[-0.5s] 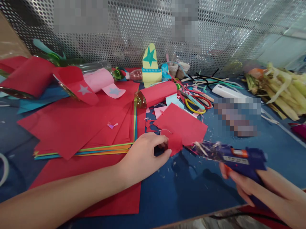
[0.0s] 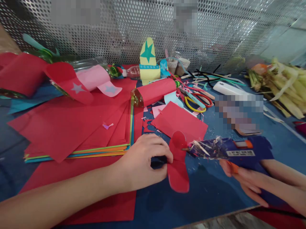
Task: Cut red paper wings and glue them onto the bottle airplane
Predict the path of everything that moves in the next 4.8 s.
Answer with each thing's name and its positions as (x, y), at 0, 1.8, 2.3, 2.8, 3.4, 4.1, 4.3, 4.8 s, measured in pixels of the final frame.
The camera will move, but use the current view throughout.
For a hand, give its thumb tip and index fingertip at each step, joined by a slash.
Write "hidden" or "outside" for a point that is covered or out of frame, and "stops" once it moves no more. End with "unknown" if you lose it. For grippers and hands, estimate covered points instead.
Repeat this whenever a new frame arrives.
blue hot glue gun: (238, 151) hidden hidden (263, 134) (230, 146) (239, 152) stops
small rounded red paper wing: (178, 162) (176, 166) (176, 165) (177, 149) (178, 148) (177, 143) (177, 140) (177, 132)
left hand: (163, 163)/(173, 166) (164, 162)/(173, 165) (163, 163)/(173, 166) (167, 152)/(170, 153) (169, 151)/(171, 155) (169, 148)/(174, 153) (169, 149)/(173, 153) (170, 144)/(166, 137)

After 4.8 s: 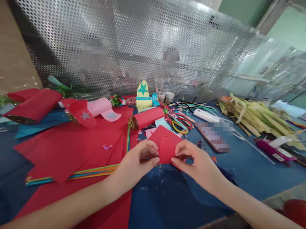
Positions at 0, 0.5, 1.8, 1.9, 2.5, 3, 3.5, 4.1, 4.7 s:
small rounded red paper wing: (167, 151) (139, 136) (137, 139) stops
red rectangular paper sheet: (165, 135) (169, 147) (177, 155) (172, 155) (177, 170) (182, 166) (182, 163) stops
left hand: (160, 159)/(157, 154) (134, 139)/(133, 137) (160, 170)/(162, 141) (158, 168)/(159, 141) (162, 182)/(163, 179) (167, 182)/(172, 181) (171, 181)/(171, 176) (169, 172)/(171, 175) (175, 189)/(177, 178)
right hand: (174, 159)/(177, 156) (179, 140)/(178, 134) (179, 134)/(172, 133) (176, 135)/(174, 130) (199, 192)/(190, 193) (198, 188)/(199, 189) (198, 186)/(196, 184) (197, 183)/(194, 182) (196, 184)/(193, 183)

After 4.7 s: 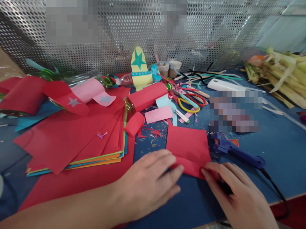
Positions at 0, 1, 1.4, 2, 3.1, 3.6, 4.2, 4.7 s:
small rounded red paper wing: (135, 124) (135, 124) (135, 124) (135, 124) (135, 124) (136, 126) (162, 115) (162, 115)
red rectangular paper sheet: (188, 151) (189, 150) (189, 150) (189, 150) (187, 160) (191, 172) (197, 195) (178, 173)
left hand: (178, 183)/(182, 168) (181, 205)/(192, 173) (181, 202)/(191, 171) (182, 201)/(192, 172) (154, 148)/(158, 151) (129, 127)/(130, 127) (151, 119)/(150, 120) (155, 121)/(149, 124)
right hand: (207, 173)/(203, 171) (214, 171)/(214, 165) (210, 166)/(216, 169) (199, 167)/(207, 160) (205, 180)/(201, 163) unknown

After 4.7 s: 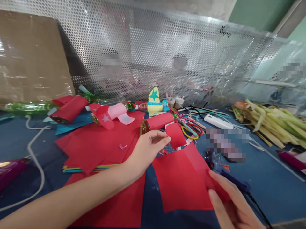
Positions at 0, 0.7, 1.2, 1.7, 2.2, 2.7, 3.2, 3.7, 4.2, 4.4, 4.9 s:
small rounded red paper wing: (175, 135) (175, 133) (169, 135) (157, 133) (160, 135) stops
red rectangular paper sheet: (185, 179) (185, 182) (192, 169) (183, 170) (183, 172) (187, 179) (188, 176) stops
left hand: (173, 138)/(168, 140) (171, 136)/(168, 139) (168, 137)/(165, 138) (156, 137)/(156, 134) (176, 177)/(172, 164) (180, 197)/(178, 203) (179, 194)/(175, 198) (174, 186)/(171, 192) (179, 199)/(191, 200) (184, 198)/(190, 199) (178, 191)/(188, 196)
right hand: (212, 189)/(210, 175) (206, 188)/(204, 173) (222, 186)/(227, 173) (203, 190)/(192, 191) (200, 193)/(195, 189) (205, 208)/(201, 200) (207, 197)/(206, 197) (204, 194)/(211, 198) (206, 192)/(209, 185) (208, 195)/(201, 182) (208, 211)/(195, 196)

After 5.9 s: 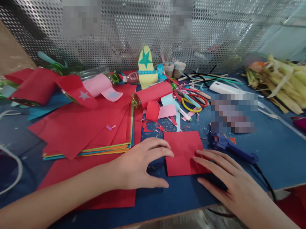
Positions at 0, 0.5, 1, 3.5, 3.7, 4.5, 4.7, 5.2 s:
red rectangular paper sheet: (185, 153) (186, 155) (192, 161) hidden hidden (217, 125) (211, 125) (218, 128)
left hand: (168, 183)/(173, 160) (166, 174)/(178, 158) (147, 125)/(148, 124) (180, 93)/(188, 90) (188, 89)/(185, 97) (203, 140)/(239, 118) (201, 139)/(218, 134) (205, 140)/(207, 150)
right hand: (200, 175)/(192, 159) (195, 175)/(192, 158) (205, 178)/(204, 171) unknown

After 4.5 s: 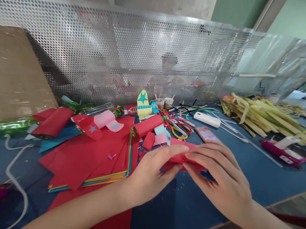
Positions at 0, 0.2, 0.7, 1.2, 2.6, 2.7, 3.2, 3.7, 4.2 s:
red rectangular paper sheet: (184, 155) (182, 155) (187, 156) (187, 173) (182, 164) (182, 172) (179, 186) (173, 216) (169, 190)
left hand: (179, 165)/(189, 151) (179, 164)/(186, 160) (179, 165)/(180, 172) (173, 174)/(178, 182) (158, 167)/(162, 170) (165, 175)/(166, 183) (164, 196)/(174, 204) (159, 181)/(167, 190) (164, 165)/(167, 168)
right hand: (190, 162)/(187, 160) (189, 162)/(185, 164) (191, 166)/(187, 168) (195, 174)/(193, 179) (206, 154)/(196, 149) (197, 164)/(184, 156) (190, 217)/(174, 169) (188, 218)/(172, 204) (182, 168)/(186, 172)

